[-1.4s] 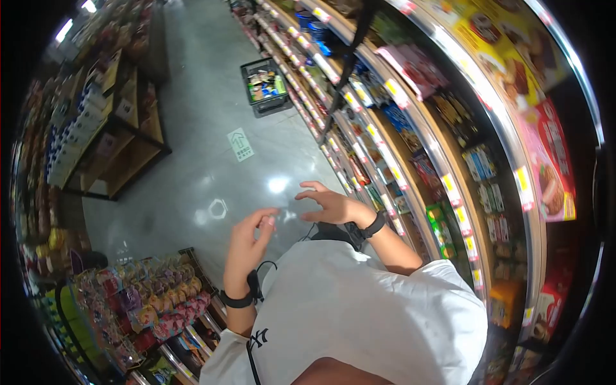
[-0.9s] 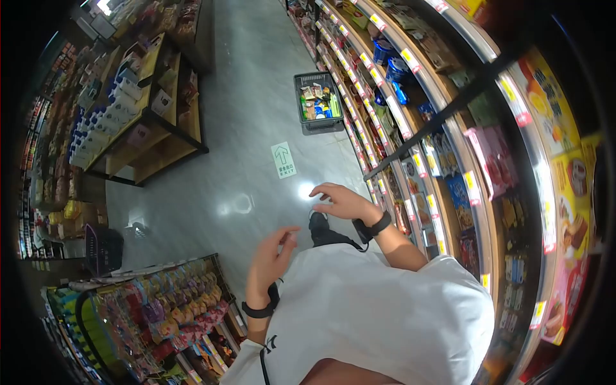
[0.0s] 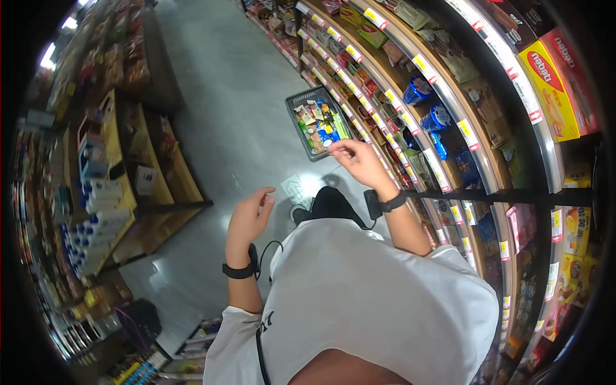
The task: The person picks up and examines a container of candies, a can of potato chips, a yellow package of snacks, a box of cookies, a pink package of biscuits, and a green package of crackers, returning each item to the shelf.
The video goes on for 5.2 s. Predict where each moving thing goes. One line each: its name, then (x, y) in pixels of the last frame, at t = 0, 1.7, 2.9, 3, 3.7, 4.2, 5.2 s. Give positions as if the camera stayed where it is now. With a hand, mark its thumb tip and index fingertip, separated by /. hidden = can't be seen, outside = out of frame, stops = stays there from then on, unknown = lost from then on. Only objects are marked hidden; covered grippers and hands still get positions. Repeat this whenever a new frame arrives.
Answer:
green package of crackers: (310, 138) (310, 138) (314, 124) (311, 108) (324, 138) (334, 294) (380, 360)
left hand: (272, 201)/(272, 193) (238, 114)/(258, 112) (227, 117)/(245, 118) (226, 108)/(243, 112) (289, 129)/(312, 124) (338, 266)/(349, 256) (405, 364)/(422, 356)
right hand: (335, 153)/(332, 150) (295, 127)/(297, 132) (310, 117)/(314, 122) (306, 103)/(305, 109) (306, 180)/(306, 178) (299, 339)/(305, 332) (348, 382)/(354, 376)

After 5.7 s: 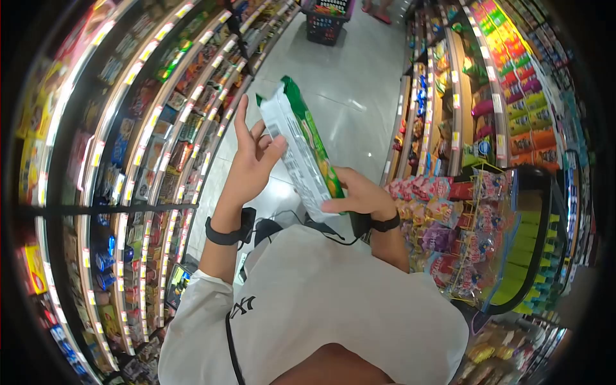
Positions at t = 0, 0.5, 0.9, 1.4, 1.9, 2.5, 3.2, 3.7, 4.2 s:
green package of crackers: (301, 149) (316, 123) (192, 123) (173, 100) (228, 23) (231, 5) (201, 7) (198, 31) (199, 13)
left hand: (287, 142)/(246, 98) (301, 147)/(300, 119) (182, 159)/(166, 132) (165, 134)/(154, 118) (227, 43)/(222, 41) (231, 20)/(225, 15) (200, 51)/(184, 53) (206, 55)/(199, 59) (255, 91)/(254, 95)
right hand: (322, 211)/(307, 181) (317, 146)/(311, 134) (234, 110)/(236, 96) (210, 87)/(215, 75) (246, 53)/(230, 45) (235, 17)/(237, 12) (211, 9)/(203, 6) (202, 28)/(203, 29) (203, 35)/(197, 36)

